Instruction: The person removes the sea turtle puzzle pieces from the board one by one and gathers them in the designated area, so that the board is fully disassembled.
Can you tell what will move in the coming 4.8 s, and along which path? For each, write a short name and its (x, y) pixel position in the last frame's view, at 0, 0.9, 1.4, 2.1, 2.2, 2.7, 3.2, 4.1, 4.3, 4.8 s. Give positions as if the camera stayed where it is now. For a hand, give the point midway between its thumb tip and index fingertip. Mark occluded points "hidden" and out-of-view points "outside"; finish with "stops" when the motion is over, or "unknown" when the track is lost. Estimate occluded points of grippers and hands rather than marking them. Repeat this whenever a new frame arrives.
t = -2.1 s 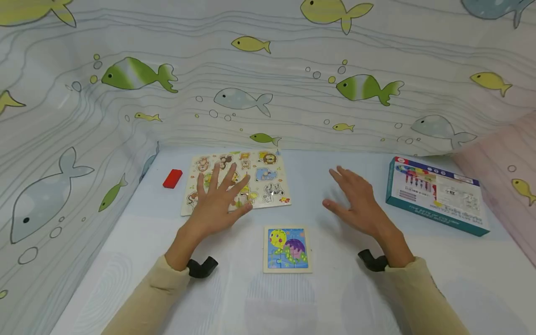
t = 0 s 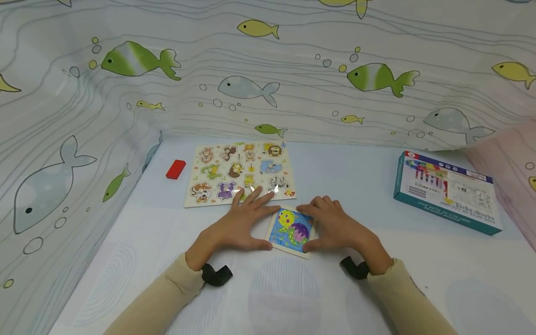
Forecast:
blue and yellow corner jigsaw piece: (284, 216) (290, 212) (290, 213) (290, 212) (290, 212) (290, 212) (290, 211) (289, 209) (289, 208) (300, 196)
right hand: (295, 231) (287, 215) (286, 216) (285, 216) (285, 216) (285, 216) (285, 215) (284, 209) (284, 208) (296, 191)

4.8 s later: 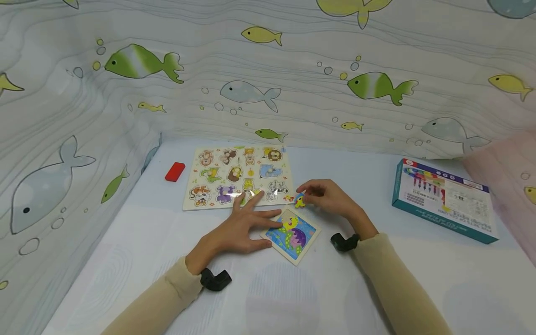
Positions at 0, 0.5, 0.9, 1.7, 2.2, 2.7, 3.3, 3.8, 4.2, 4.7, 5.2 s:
blue and yellow corner jigsaw piece: (300, 200) (309, 188) (309, 188) (309, 179) stops
right hand: (295, 196) (302, 182) (303, 187) (304, 178) (304, 175) (308, 179) (296, 204) (282, 220) stops

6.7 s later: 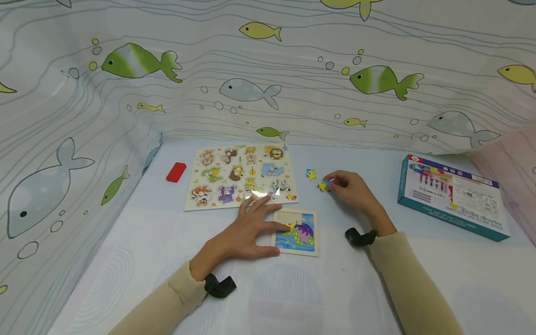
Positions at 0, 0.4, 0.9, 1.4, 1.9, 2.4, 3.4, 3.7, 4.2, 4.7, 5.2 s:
blue and yellow edge jigsaw piece: (324, 185) (327, 178) (327, 180) (327, 182) (327, 178) (324, 171) stops
right hand: (323, 184) (325, 176) (310, 174) (310, 171) (323, 179) (321, 171) (316, 201) (303, 219) (300, 230) stops

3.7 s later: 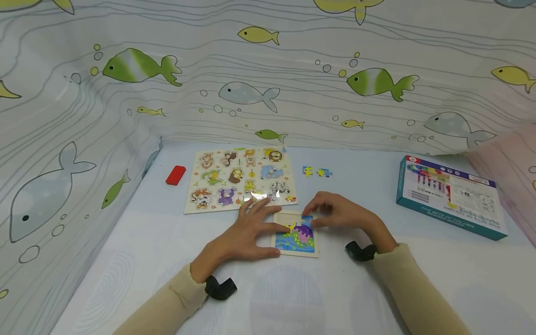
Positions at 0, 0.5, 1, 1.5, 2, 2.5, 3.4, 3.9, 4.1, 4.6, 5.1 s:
blue and purple corner jigsaw piece: (307, 221) (308, 221) (307, 221) (308, 221) (308, 221) (309, 220) (308, 213) (335, 191) (338, 186) (341, 177) (341, 176)
right hand: (302, 220) (299, 232) (300, 232) (300, 232) (300, 232) (300, 225) (303, 215) (330, 191) (334, 186) (335, 179) (335, 178)

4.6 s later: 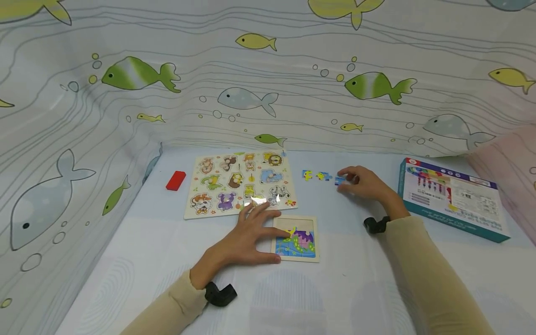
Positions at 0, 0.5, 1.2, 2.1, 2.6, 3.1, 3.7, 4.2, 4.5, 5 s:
right hand: (335, 182) (335, 181) (336, 177) (322, 175) (308, 174) (304, 172) (317, 172) (328, 175) (309, 195) (295, 204)

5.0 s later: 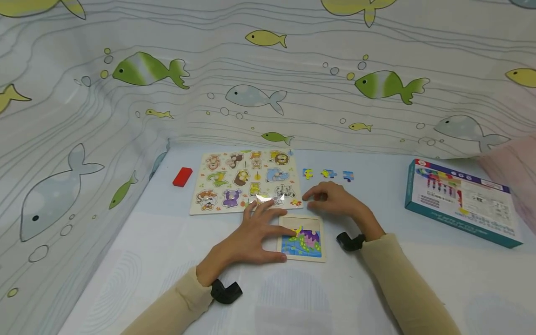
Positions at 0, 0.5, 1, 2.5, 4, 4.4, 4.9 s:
blue jigsaw piece with yellow-green flipper: (290, 239) (290, 239) (290, 239) (291, 233) (292, 232) (296, 230) (315, 196)
right hand: (302, 204) (299, 207) (298, 229) (287, 236) (286, 236) (293, 230) (311, 199)

